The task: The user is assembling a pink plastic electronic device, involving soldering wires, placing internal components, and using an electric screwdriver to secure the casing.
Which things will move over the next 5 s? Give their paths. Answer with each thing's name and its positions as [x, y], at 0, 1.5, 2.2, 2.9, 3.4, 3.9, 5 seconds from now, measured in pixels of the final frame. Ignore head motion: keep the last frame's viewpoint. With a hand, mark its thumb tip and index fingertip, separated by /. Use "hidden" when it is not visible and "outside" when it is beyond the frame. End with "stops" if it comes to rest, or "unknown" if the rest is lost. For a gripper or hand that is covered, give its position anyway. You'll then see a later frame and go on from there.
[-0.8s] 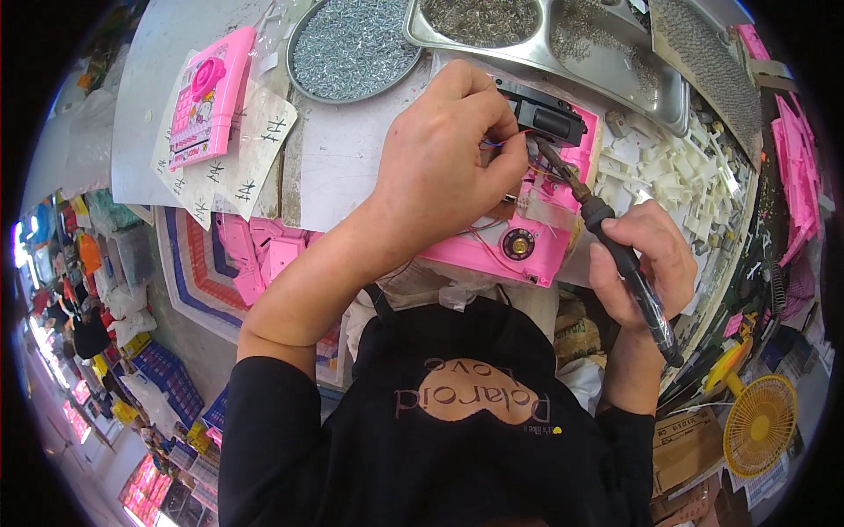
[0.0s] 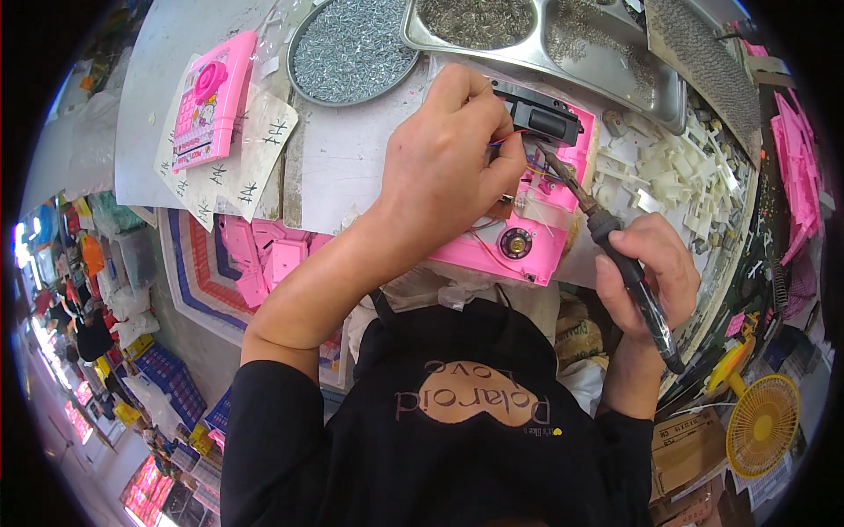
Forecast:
black soldering iron: [613, 244] [706, 293] [717, 283] [650, 312] [644, 305] [659, 316] [662, 327]
left hand: [509, 139]/[495, 131] [537, 212]/[554, 197] [514, 199]/[521, 189] [501, 223]/[512, 217] [502, 224]/[513, 217] [502, 226]/[516, 221] [495, 231]/[509, 225]
right hand: [597, 254]/[617, 232] [658, 289]/[689, 272] [586, 236]/[618, 199] [601, 308]/[617, 292] [598, 301]/[612, 281] [621, 317]/[641, 298] [611, 317]/[629, 295]

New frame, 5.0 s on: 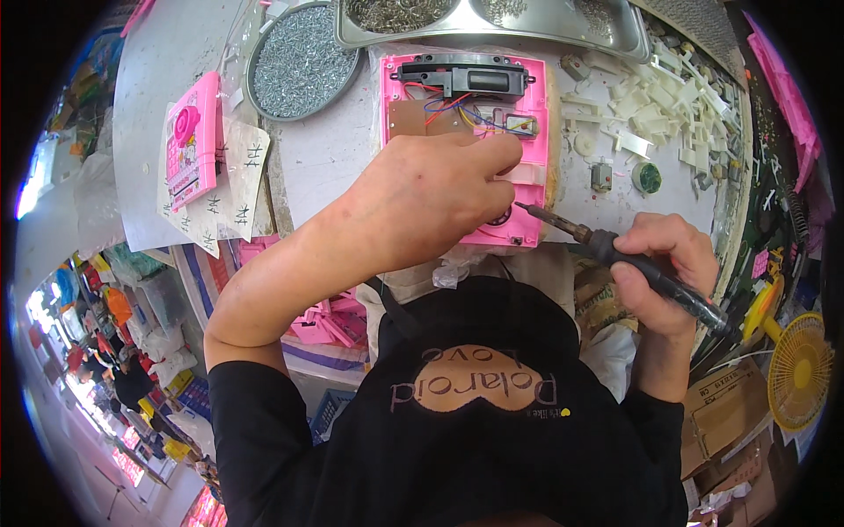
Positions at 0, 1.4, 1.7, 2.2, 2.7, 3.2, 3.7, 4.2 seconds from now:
black soldering iron: [624, 257] [795, 357] [805, 291] [805, 233] stops
strip of tan tape: [526, 174] [526, 174] [526, 174] [526, 174] [526, 174] [516, 173] [521, 121] [523, 123]
left hand: [473, 202]/[485, 193] [451, 190]/[470, 180] [445, 170]/[460, 156] [460, 202]/[487, 189] [466, 195]/[486, 177] [462, 192]/[492, 166] [491, 160]/[512, 129] [495, 157]/[518, 127]
right hand: [610, 269]/[624, 242] [799, 363]/[799, 360] [807, 259]/[805, 259] [694, 217]/[702, 201] [500, 223]/[516, 215] [548, 170]/[562, 166] [527, 125]/[555, 127] [540, 133]/[557, 128]

